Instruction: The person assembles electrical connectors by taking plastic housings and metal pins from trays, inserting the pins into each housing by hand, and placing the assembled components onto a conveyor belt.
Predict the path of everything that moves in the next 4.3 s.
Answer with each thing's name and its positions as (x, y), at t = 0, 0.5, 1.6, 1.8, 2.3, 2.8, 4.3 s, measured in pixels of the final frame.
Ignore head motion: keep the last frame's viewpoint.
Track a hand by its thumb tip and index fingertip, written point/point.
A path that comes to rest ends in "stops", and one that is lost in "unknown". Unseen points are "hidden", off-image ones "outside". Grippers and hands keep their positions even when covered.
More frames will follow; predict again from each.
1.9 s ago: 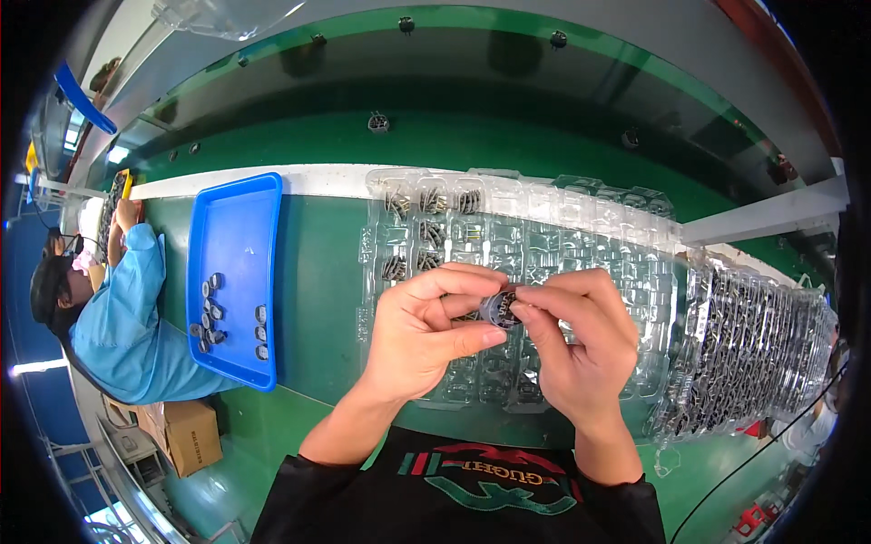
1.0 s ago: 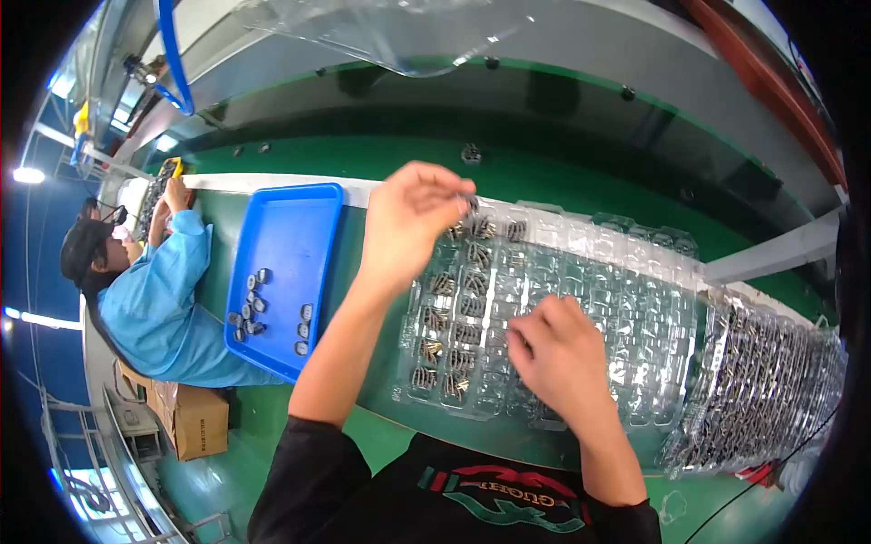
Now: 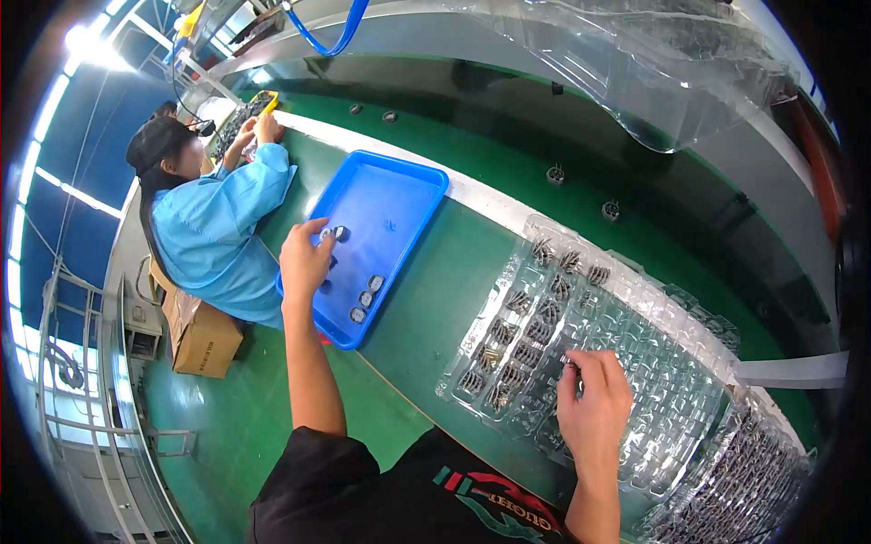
grey round connector housing: (327, 235) (352, 235) (618, 366) (619, 381) (630, 389) (599, 272) (657, 238)
grey round connector housing: (389, 117) (389, 117) (389, 117) (389, 117) (389, 117) (389, 117) (611, 299)
black insert with metal pins: hidden hidden (656, 381) (652, 390) (646, 397) (609, 277) (658, 235)
left hand: (329, 233)/(325, 223) (364, 243)/(358, 223) (592, 357)/(619, 331) (592, 369)/(622, 358) (601, 376)/(627, 373) (592, 267)/(605, 247) (584, 313)/(610, 277)
right hand: (573, 369)/(576, 355) (570, 368)/(576, 361) (646, 378)/(662, 369) (635, 388)/(651, 377) (632, 390)/(643, 380) (615, 365)/(623, 341) (614, 350)/(627, 327)

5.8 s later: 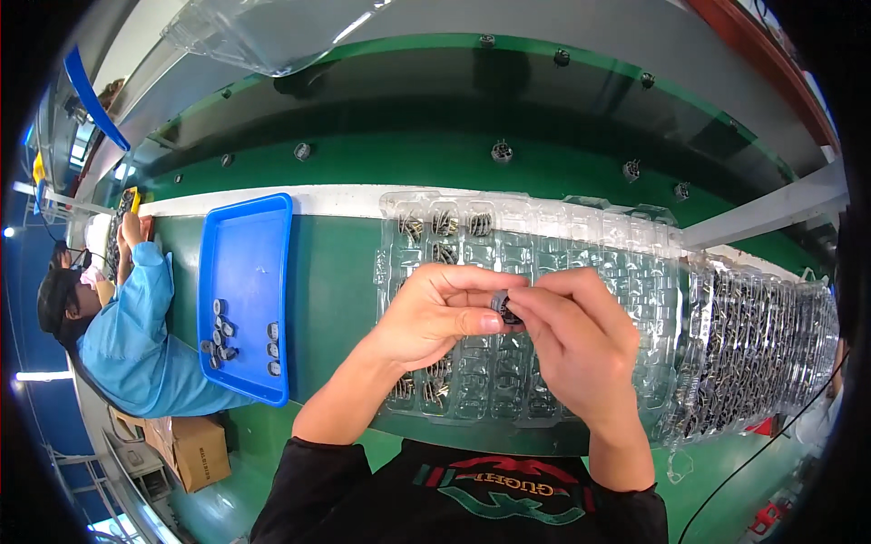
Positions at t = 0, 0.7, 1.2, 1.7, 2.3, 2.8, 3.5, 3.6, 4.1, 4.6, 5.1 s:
grey round connector housing: (502, 306) (388, 141) (428, 148) stops
grey round connector housing: (302, 151) (302, 151) (359, 172) (448, 209) (471, 254) (465, 270) (502, 277) (507, 289) (505, 293) (401, 141) (425, 144)
grey round connector housing: (226, 159) (226, 159) (226, 159) (226, 159) (226, 159) (226, 159) (226, 159) (226, 159) (226, 159) (226, 159) (331, 144)
black insert with metal pins: (512, 311) (392, 138) (426, 143) stops
black insert with metal pins: hidden hidden hidden (523, 230) (508, 254) (509, 261) (555, 294) (531, 298) (515, 299) (407, 140) (424, 140)
left hand: (494, 321)/(516, 276) (385, 139)/(380, 132) (358, 146)/(349, 138) (439, 205)/(460, 185) (488, 263)/(495, 239) (489, 276)/(496, 270) (488, 291)/(515, 249) (495, 303)/(519, 260) (497, 311)/(516, 268) (401, 139)/(402, 128) (348, 145)/(341, 127)
right hand: (526, 309)/(523, 291) (492, 235)/(493, 217) (501, 248)/(501, 238) (515, 236)/(513, 220) (513, 246)/(517, 229) (511, 260)/(514, 246) (558, 293)/(561, 273) (545, 295)/(551, 276) (529, 296)/(525, 275) (526, 298)/(531, 287) (546, 298)/(543, 274)

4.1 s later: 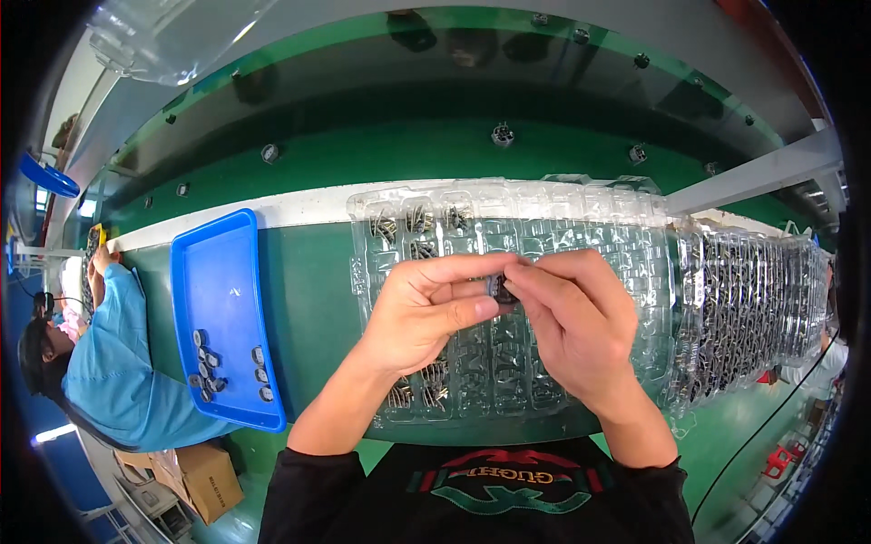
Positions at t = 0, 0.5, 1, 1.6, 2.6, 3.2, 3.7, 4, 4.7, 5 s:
grey round connector housing: (498, 288) (369, 131) (572, 138) stops
grey round connector housing: (269, 152) (269, 152) (296, 145) (459, 218) (478, 286) (475, 270) (492, 295) (484, 270) (371, 130) (401, 129)
grey round connector housing: (182, 188) (182, 188) (182, 188) (182, 188) (182, 188) (182, 188) (182, 188) (182, 188) (182, 188) (209, 184)
black insert with metal pins: (506, 290) (371, 131) (586, 134) stops
black insert with metal pins: hidden hidden (540, 264) hidden (511, 284) (514, 279) (501, 295) (494, 270) (375, 130) (401, 125)
left hand: (490, 307)/(505, 257) (362, 131)/(361, 119) (306, 145)/(296, 126) (421, 204)/(449, 182) (496, 302)/(516, 262) (470, 289)/(482, 246) (481, 320)/(477, 278) (472, 289)/(470, 249) (361, 128)/(355, 124) (323, 140)/(309, 127)
right hand: (523, 287)/(519, 267) (516, 284)/(519, 272) (537, 282)/(532, 258) (526, 297)/(513, 272) (510, 289)/(516, 255) (518, 284)/(524, 272) (503, 294)/(512, 278) (500, 270)/(499, 250) (470, 216)/(480, 208) (480, 223)/(487, 212)

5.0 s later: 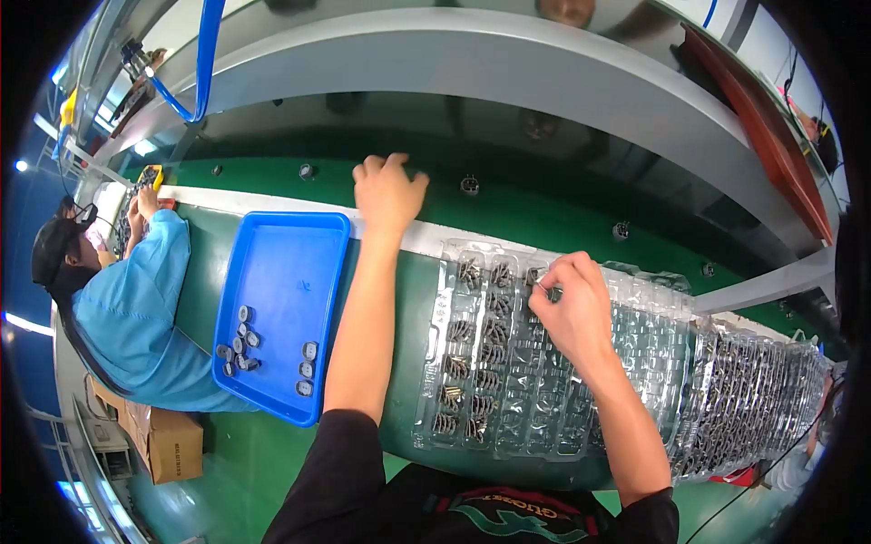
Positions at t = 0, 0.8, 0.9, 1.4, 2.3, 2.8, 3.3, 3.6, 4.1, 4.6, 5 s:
grey round connector housing: (325, 181) (657, 292) (668, 301) (666, 320) (642, 292) (488, 172) (519, 188) stops
grey round connector housing: hidden hidden hidden hidden hidden hidden hidden hidden (649, 247) (631, 328) (649, 341)
black insert with metal pins: (551, 290) (634, 308) (632, 318) (631, 326) (627, 295) (492, 173) (522, 184) stops
black insert with metal pins: hidden hidden hidden hidden hidden hidden hidden (566, 286) (686, 304) (665, 342) (654, 343)
left hand: (417, 179)/(407, 163) (602, 288)/(618, 263) (608, 305)/(626, 272) (601, 351)/(625, 296) (595, 300)/(609, 264) (467, 171)/(468, 160) (527, 133)/(529, 116) (622, 128)/(625, 115) (632, 238)/(641, 219) (602, 331)/(618, 306) (601, 366)/(620, 320)
right hand: (545, 292)/(554, 284) (637, 313)/(646, 292) (637, 318)/(650, 299) (638, 329)/(655, 314) (617, 297)/(631, 274) (533, 283)/(535, 277) (525, 282)/(528, 277) (560, 294)/(570, 292) (661, 310)/(671, 293) (638, 345)/(658, 332) (638, 347)/(658, 336)

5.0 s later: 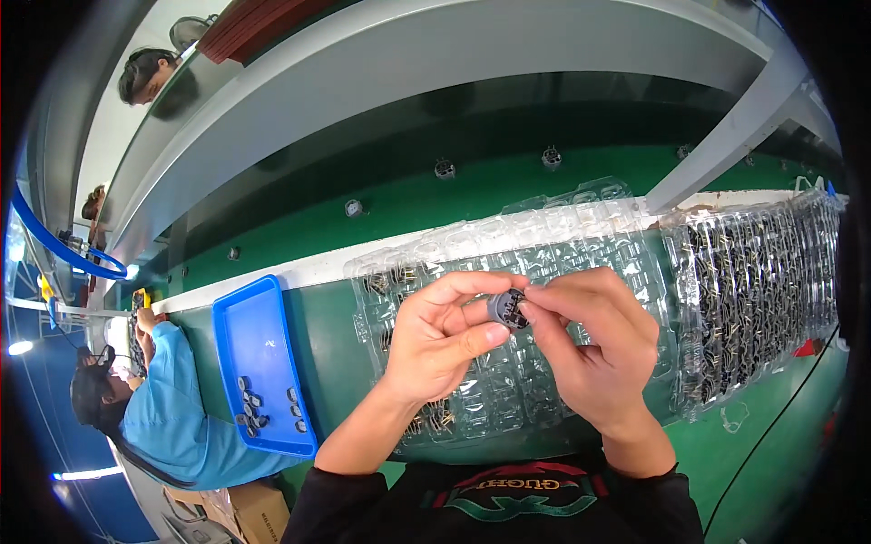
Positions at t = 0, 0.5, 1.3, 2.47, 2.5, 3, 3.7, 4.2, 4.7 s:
grey round connector housing: (506, 309) (494, 311) (353, 190) (455, 165) stops
grey round connector housing: (354, 208) (354, 208) (354, 208) (471, 263) (471, 268) (490, 304) (439, 218) (385, 177) (403, 174)
black insert with metal pins: (514, 309) (502, 314) (356, 189) (455, 162) stops
black insert with metal pins: hidden hidden hidden (487, 272) (485, 276) (498, 303) (443, 218) hidden hidden
left hand: (498, 338)/(501, 282) (498, 335)/(492, 285) (342, 186)/(340, 177) (450, 256)/(466, 229) (452, 261)/(470, 231) (473, 303)/(489, 270) (429, 219)/(433, 200) (382, 168)/(384, 159) (490, 75)/(484, 56)
right hand: (532, 306)/(538, 291) (517, 302)/(515, 289) (437, 266)/(447, 265) (507, 269)/(507, 242) (507, 274)/(508, 247) (524, 286)/(534, 237) (508, 288)/(502, 265) (430, 327)/(437, 317) (425, 346)/(425, 332)

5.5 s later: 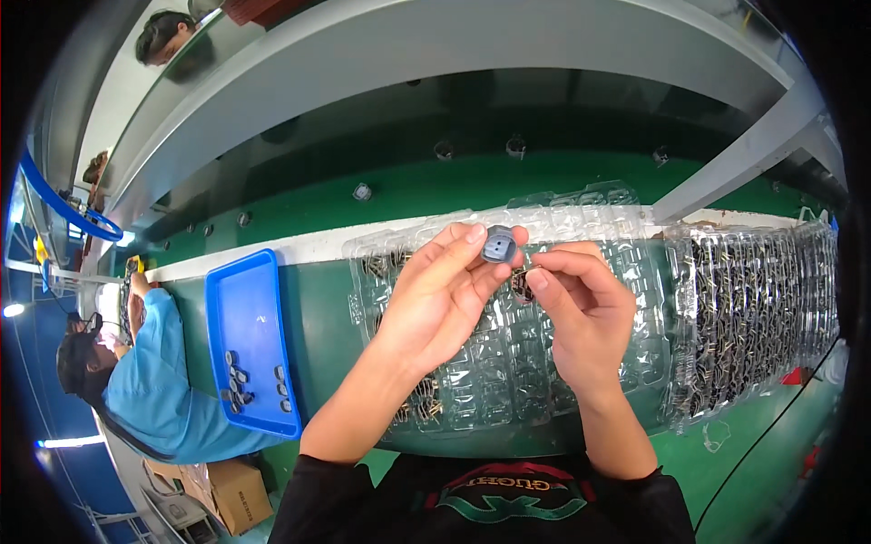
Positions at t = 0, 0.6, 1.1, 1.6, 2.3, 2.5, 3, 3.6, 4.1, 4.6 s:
grey round connector housing: (498, 245) (517, 309) (509, 292) (366, 155) (402, 152) stops
grey round connector housing: (362, 192) (362, 192) (362, 192) (362, 192) (433, 184) (441, 193) (505, 277) (533, 305) (524, 321) (533, 335)
black insert with metal pins: (523, 284) (525, 309) (514, 294) (368, 154) (402, 150) stops
black insert with metal pins: hidden hidden hidden hidden (433, 301) (445, 302) (539, 285) (538, 293) (538, 300) (545, 307)
left hand: (473, 225)/(501, 224) (499, 316)/(520, 275) (503, 305)/(515, 264) (357, 155)/(358, 148) (465, 181)/(467, 164) (462, 189)/(473, 170) (489, 264)/(509, 220) (518, 312)/(527, 259) (520, 317)/(529, 263) unknown
right hand: (533, 279)/(538, 253) (538, 303)/(549, 292) (526, 291)/(528, 279) (438, 311)/(440, 304) (423, 305)/(427, 293) (439, 311)/(443, 298) (543, 287)/(551, 262) (550, 291)/(568, 285) (548, 293)/(563, 295) (557, 298)/(577, 301)

